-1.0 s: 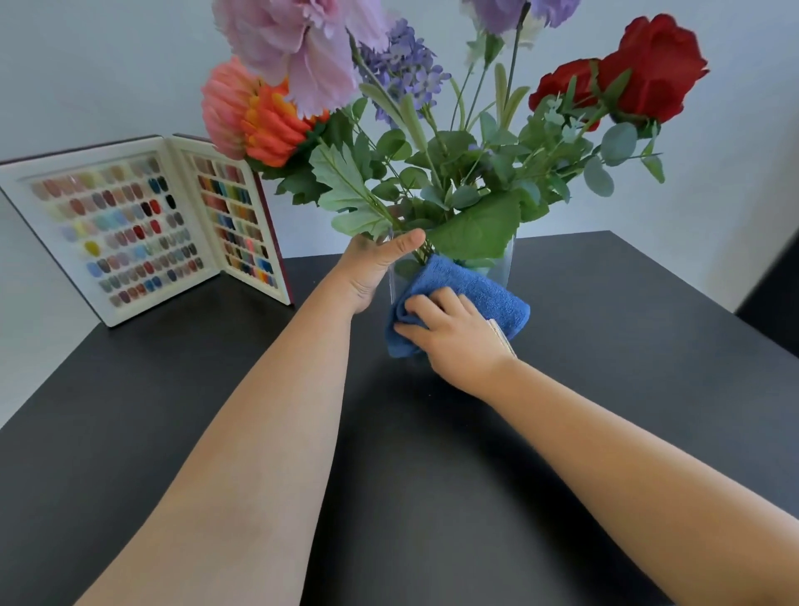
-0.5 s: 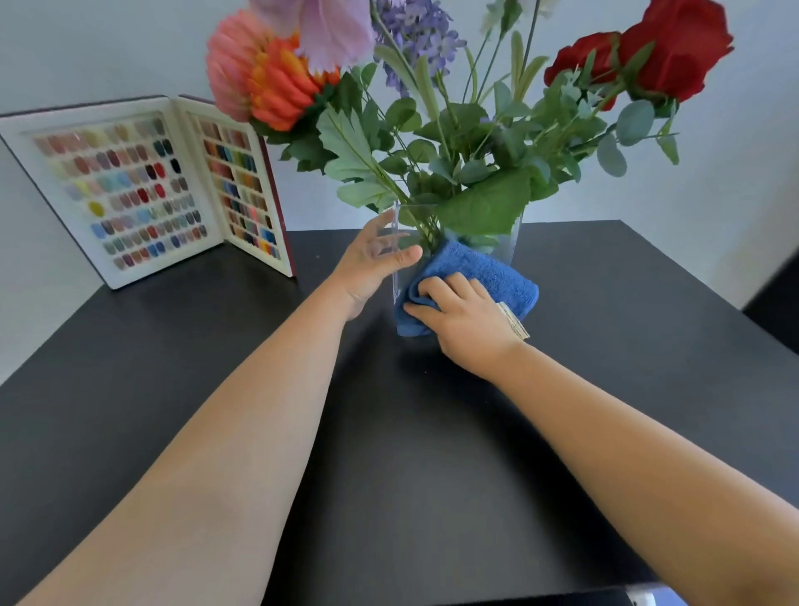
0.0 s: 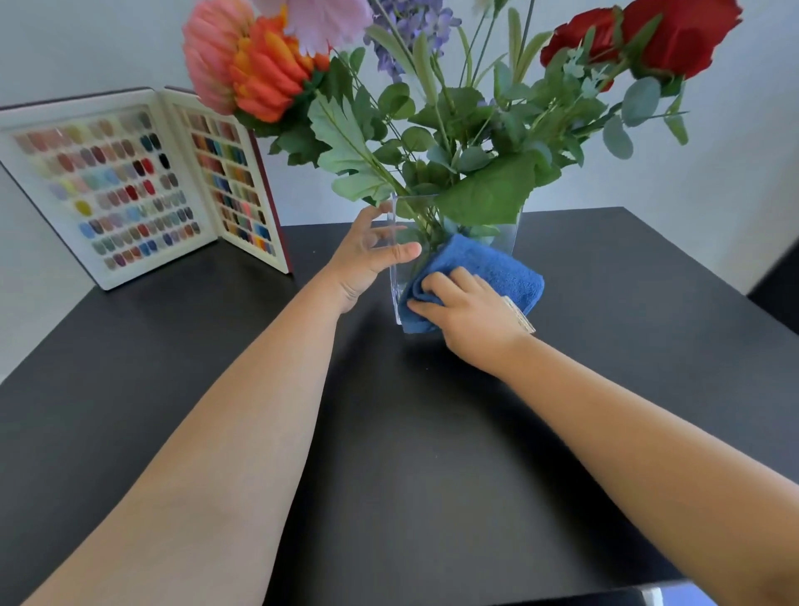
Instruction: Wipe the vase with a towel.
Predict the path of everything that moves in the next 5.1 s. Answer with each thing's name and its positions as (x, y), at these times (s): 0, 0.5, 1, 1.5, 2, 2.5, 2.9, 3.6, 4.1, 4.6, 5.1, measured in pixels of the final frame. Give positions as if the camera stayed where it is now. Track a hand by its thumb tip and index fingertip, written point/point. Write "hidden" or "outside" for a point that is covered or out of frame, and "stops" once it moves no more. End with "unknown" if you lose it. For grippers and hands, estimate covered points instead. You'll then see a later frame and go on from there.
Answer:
blue towel: (474, 281) (507, 300) (522, 302) (535, 291) (513, 298) (536, 311) (553, 310) (511, 237) (493, 249) (505, 275) (495, 289)
left hand: (421, 254)/(402, 213) (423, 248)/(403, 207) (427, 248)/(405, 206) (420, 254)/(400, 212) (421, 255)/(400, 212) (426, 255)/(406, 211) (426, 255)/(404, 211) (423, 241)/(404, 208) (417, 209)/(408, 195) (416, 209)/(406, 186) (415, 207)/(404, 186)
right hand: (454, 320)/(421, 302) (464, 329)/(444, 316) (475, 327)/(463, 312) (509, 319)/(477, 298) (481, 331)/(453, 317) (486, 329)/(470, 319) (501, 326)/(489, 319) (480, 268)/(471, 235) (472, 274)/(456, 234) (491, 314)/(458, 286) (474, 333)/(439, 310)

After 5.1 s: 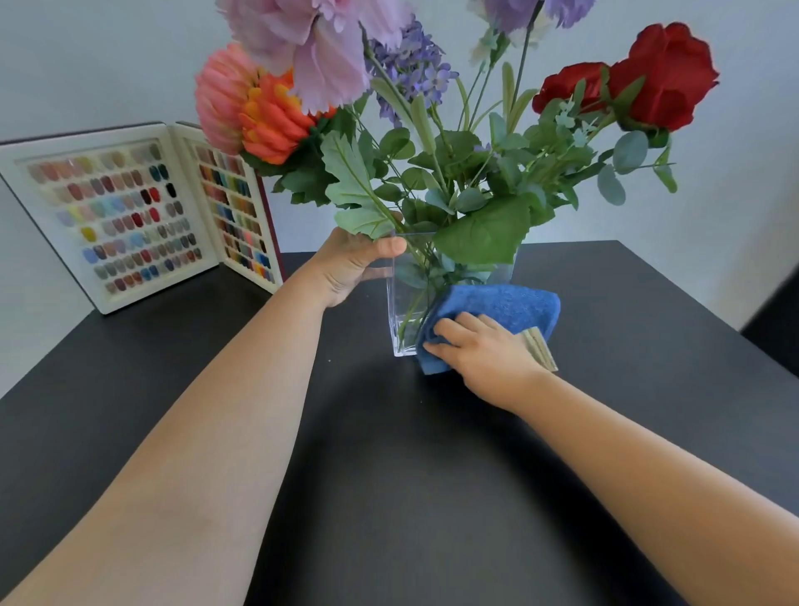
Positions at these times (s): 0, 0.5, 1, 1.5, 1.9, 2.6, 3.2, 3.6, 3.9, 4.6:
blue towel: (491, 322) (521, 299) (479, 311) (504, 340) (487, 347) (497, 320) (315, 391) (118, 416) outside (12, 540)
left hand: (411, 244)/(402, 221) (412, 248)/(405, 225) (415, 249)/(407, 225) (414, 248)/(406, 224) (415, 250)/(405, 228) (397, 242)/(385, 248) (262, 362)/(271, 333) (49, 401)/(39, 388) outside outside
right hand: (469, 365)/(434, 342) (525, 280)/(512, 256) (457, 344)/(433, 316) (460, 365)/(438, 347) (436, 366)/(423, 351) (508, 334)/(469, 316) (352, 346)/(328, 285) (158, 377)/(144, 373) (38, 520)/(13, 500) (26, 516)/(57, 451)

